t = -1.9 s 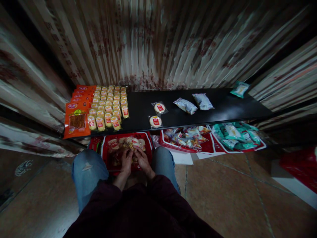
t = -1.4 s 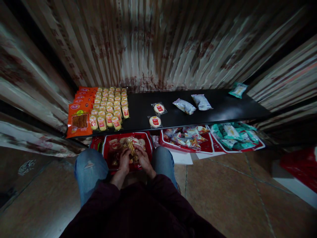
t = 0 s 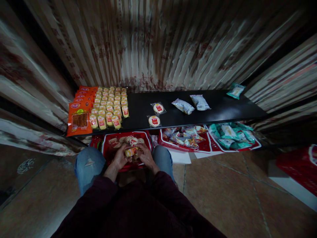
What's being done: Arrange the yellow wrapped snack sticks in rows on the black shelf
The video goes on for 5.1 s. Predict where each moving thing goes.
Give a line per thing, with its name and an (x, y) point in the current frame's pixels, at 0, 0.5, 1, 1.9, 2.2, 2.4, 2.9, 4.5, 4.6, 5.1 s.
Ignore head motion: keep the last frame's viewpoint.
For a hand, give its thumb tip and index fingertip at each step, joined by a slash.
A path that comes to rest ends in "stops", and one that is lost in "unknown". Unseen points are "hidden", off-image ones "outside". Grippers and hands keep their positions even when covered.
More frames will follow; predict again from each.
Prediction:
yellow wrapped snack with red label: (131, 152) (131, 148) (133, 146) (134, 142) (133, 141) (133, 141) (134, 141) (131, 143) stops
left hand: (126, 144)/(132, 147) (125, 143)/(130, 146) (126, 142)/(130, 145) (133, 144)/(131, 143) (132, 143)/(130, 142) (131, 143)/(129, 141) (131, 143)/(130, 142) (131, 145)/(130, 142) stops
right hand: (138, 151)/(134, 147) (137, 150)/(136, 148) (137, 151)/(138, 146) (137, 148)/(138, 142) (136, 148)/(137, 142) (136, 147)/(137, 141) (137, 149)/(137, 142) (136, 151)/(134, 143) (136, 150)/(132, 143) (134, 150)/(130, 145)

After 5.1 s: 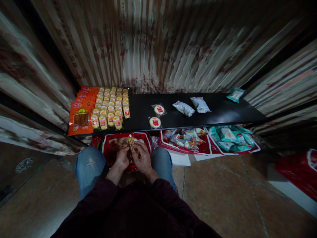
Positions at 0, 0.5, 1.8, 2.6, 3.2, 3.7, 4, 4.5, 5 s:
yellow wrapped snack with red label: (131, 143) (132, 145) (134, 140) (131, 124) (128, 117) (128, 116) (127, 115) (127, 113) (126, 110)
left hand: (132, 147)/(130, 143) (131, 145)/(130, 143) (131, 146)/(131, 139) (127, 132)/(128, 126) (129, 127)/(129, 119) (128, 128)/(131, 119) (127, 128)/(130, 119) (127, 125)/(128, 115) (127, 126)/(127, 116)
right hand: (134, 151)/(131, 146) (136, 151)/(133, 144) (136, 143)/(137, 139) (133, 128)/(133, 123) (131, 121)/(131, 116) (130, 120)/(129, 116) (131, 120)/(130, 116) (134, 110)/(133, 107) (128, 108)/(128, 105)

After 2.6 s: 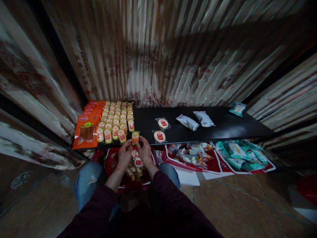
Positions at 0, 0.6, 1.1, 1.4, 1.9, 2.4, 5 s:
yellow wrapped snack with red label: (135, 138) (133, 131) (132, 129) (131, 129) (131, 126) (130, 123) (130, 131)
left hand: (131, 147)/(133, 140) (133, 141)/(134, 133) (132, 142)/(135, 133) (131, 142)/(135, 133) (132, 139)/(133, 129) (131, 140)/(132, 129) (132, 165)/(133, 166)
right hand: (137, 142)/(138, 137) (135, 135)/(135, 129) (135, 134)/(134, 129) (135, 134)/(134, 129) (139, 124)/(137, 121) (132, 121)/(132, 118) (135, 168)/(135, 167)

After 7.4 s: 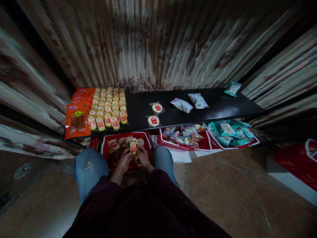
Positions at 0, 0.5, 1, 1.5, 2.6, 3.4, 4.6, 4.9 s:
yellow wrapped snack with red label: (133, 147) (133, 147) (132, 147) (131, 146) (130, 152) (131, 149) (134, 145) (132, 139)
left hand: (133, 153)/(132, 149) (133, 152)/(131, 148) (133, 152)/(130, 148) (131, 150)/(130, 148) (128, 152)/(129, 149) (131, 150)/(130, 150) (133, 149)/(131, 146) (130, 145)/(129, 141)
right hand: (137, 147)/(135, 146) (136, 149)/(135, 147) (135, 148)/(135, 147) (132, 152)/(133, 148) (130, 153)/(130, 150) (136, 152)/(134, 150) (138, 149)/(137, 144) (135, 145)/(135, 139)

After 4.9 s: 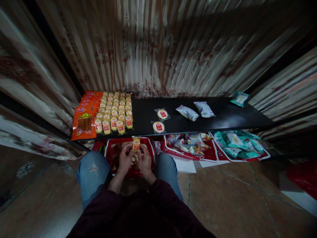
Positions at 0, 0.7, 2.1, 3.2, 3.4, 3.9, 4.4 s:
yellow wrapped snack with red label: (136, 145) (131, 129) (129, 125) stops
left hand: (134, 150)/(133, 147) (128, 137)/(130, 131) (128, 136)/(129, 127) (128, 136)/(131, 129) (128, 135)/(131, 129) (127, 138)/(130, 130) (127, 138)/(130, 131)
right hand: (139, 150)/(139, 145) (135, 133)/(134, 128) (132, 130)/(133, 125) (133, 132)/(132, 126) (133, 132)/(132, 126) (133, 135)/(133, 127) (134, 136)/(133, 130)

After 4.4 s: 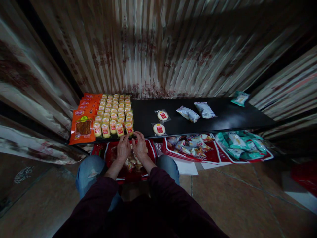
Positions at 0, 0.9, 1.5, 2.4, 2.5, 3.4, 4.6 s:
yellow wrapped snack with red label: (129, 128) (129, 128) (128, 124) (126, 119) (126, 119) (127, 128) (127, 128)
left hand: (127, 141)/(130, 134) (127, 141)/(130, 132) (127, 139)/(130, 134) (129, 136)/(127, 126) (129, 136)/(127, 126) (137, 152)/(139, 145) (121, 161)/(121, 161)
right hand: (134, 139)/(133, 133) (134, 139)/(131, 132) (132, 122)/(136, 117) (128, 118)/(129, 115) (128, 118)/(129, 114) (140, 142)/(136, 136) (143, 155)/(142, 155)

